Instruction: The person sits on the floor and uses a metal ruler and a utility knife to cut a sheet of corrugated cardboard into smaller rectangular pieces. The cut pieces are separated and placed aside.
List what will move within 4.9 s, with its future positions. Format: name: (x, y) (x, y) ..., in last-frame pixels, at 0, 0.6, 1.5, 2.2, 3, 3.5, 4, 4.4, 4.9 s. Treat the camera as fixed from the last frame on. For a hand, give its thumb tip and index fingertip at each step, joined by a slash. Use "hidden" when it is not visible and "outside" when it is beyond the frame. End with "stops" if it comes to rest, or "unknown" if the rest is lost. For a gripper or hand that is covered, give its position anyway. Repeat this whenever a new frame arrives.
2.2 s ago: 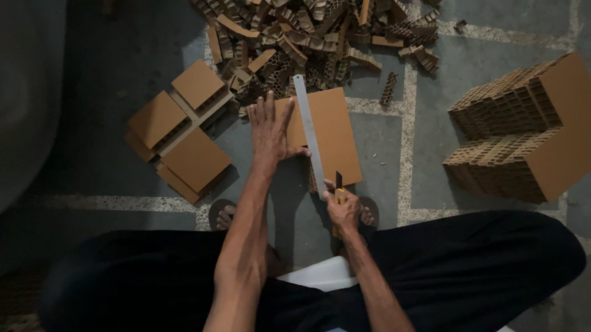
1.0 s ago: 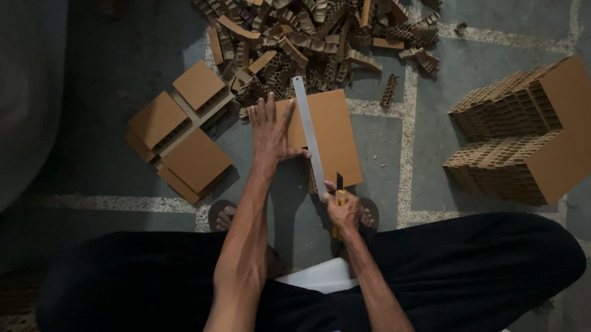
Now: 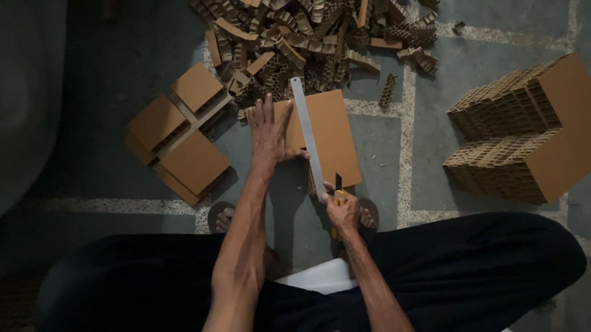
yellow utility knife: (339, 200) (339, 199) (340, 199) (340, 197) (319, 121) (316, 114) (313, 99) (317, 116) (333, 184)
left hand: (318, 163)/(295, 92) (321, 161)/(293, 89) (315, 167)/(300, 100) (313, 170)/(300, 101) (302, 136)/(300, 95) (301, 128)/(300, 95) (308, 156)/(301, 100) (308, 135)/(302, 92) (314, 163)/(300, 99)
right hand: (325, 196)/(326, 182) (325, 196)/(327, 181) (326, 196)/(327, 183) (326, 196)/(329, 187) (317, 124)/(319, 110) (312, 114)/(314, 106) (305, 99)/(308, 105) (312, 115)/(318, 118) (330, 189)/(338, 190)

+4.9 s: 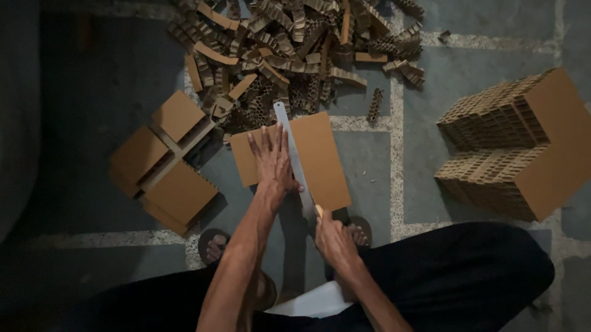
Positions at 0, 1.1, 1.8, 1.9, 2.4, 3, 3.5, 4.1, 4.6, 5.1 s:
metal ruler: (295, 161) (314, 159) (319, 154) stops
yellow utility knife: (320, 214) (344, 220) (297, 147) (291, 146) (291, 152) (300, 165) (318, 227) (320, 234) (317, 238) (320, 222)
left hand: (301, 194)/(283, 129) (291, 195)/(272, 131) (278, 178)/(268, 130) (277, 177)/(267, 129) (274, 179)/(266, 129) (274, 167)/(266, 126) (279, 177)/(269, 130) (280, 179)/(270, 131) (278, 182)/(270, 133) (279, 173)/(266, 129)
right hand: (318, 219)/(326, 220) (324, 215)/(333, 219) (296, 148)/(297, 133) (290, 146)/(291, 129) (293, 145)/(292, 132) (298, 164)/(296, 155) (317, 232)/(315, 216) (319, 237)/(318, 215) (313, 237)/(315, 218) (319, 225)/(320, 207)

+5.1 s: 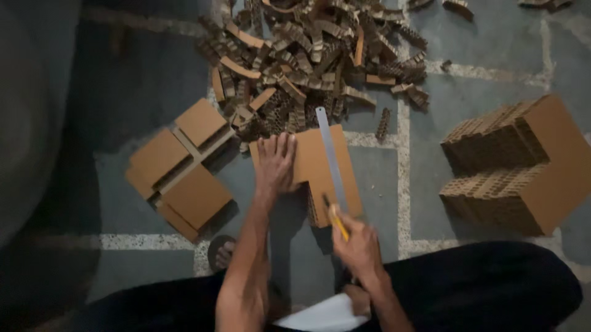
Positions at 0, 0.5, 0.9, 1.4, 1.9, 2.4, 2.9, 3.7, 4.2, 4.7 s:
metal ruler: (333, 164) (333, 164) (333, 164) (333, 164) (333, 164) (333, 164) (333, 164) (334, 166) (355, 150) (327, 156)
yellow utility knife: (339, 224) (317, 153) (322, 182) (339, 223) (306, 153) (305, 152) (311, 176) (358, 219) (364, 229) (354, 220)
L-shaped cardboard sheet: (319, 167) (319, 167) (319, 167) (319, 167) (319, 167) (319, 167) (319, 167) (321, 168) (301, 168) (302, 170)
left hand: (298, 178)/(290, 134) (294, 183)/(290, 136) (295, 181)/(291, 135) (290, 178)/(289, 136) (291, 183)/(287, 133) (288, 184)/(286, 134) (289, 179)/(285, 134) (298, 191)/(292, 127) (323, 201)/(264, 176) (322, 211)/(305, 164)
right hand: (339, 227)/(340, 210) (314, 153)/(314, 136) (321, 181)/(321, 173) (341, 230)/(338, 215) (301, 150)/(302, 134) (303, 153)/(303, 135) (307, 169)/(308, 172) (345, 213)/(360, 215) (351, 215)/(353, 210) (340, 205)/(344, 200)

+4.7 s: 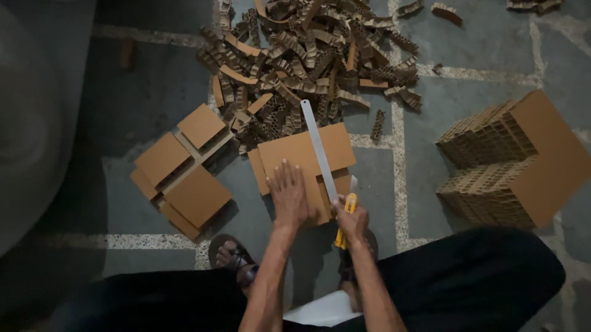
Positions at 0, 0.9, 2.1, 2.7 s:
yellow utility knife: (347, 215) (311, 158) (344, 181) (330, 188)
left hand: (315, 204)/(297, 160) (299, 219)/(300, 170) (315, 199)/(302, 169) (316, 177)/(297, 128)
right hand: (334, 200)/(338, 196) (309, 156)/(311, 144) (335, 180)/(345, 176) (320, 181)/(328, 180)

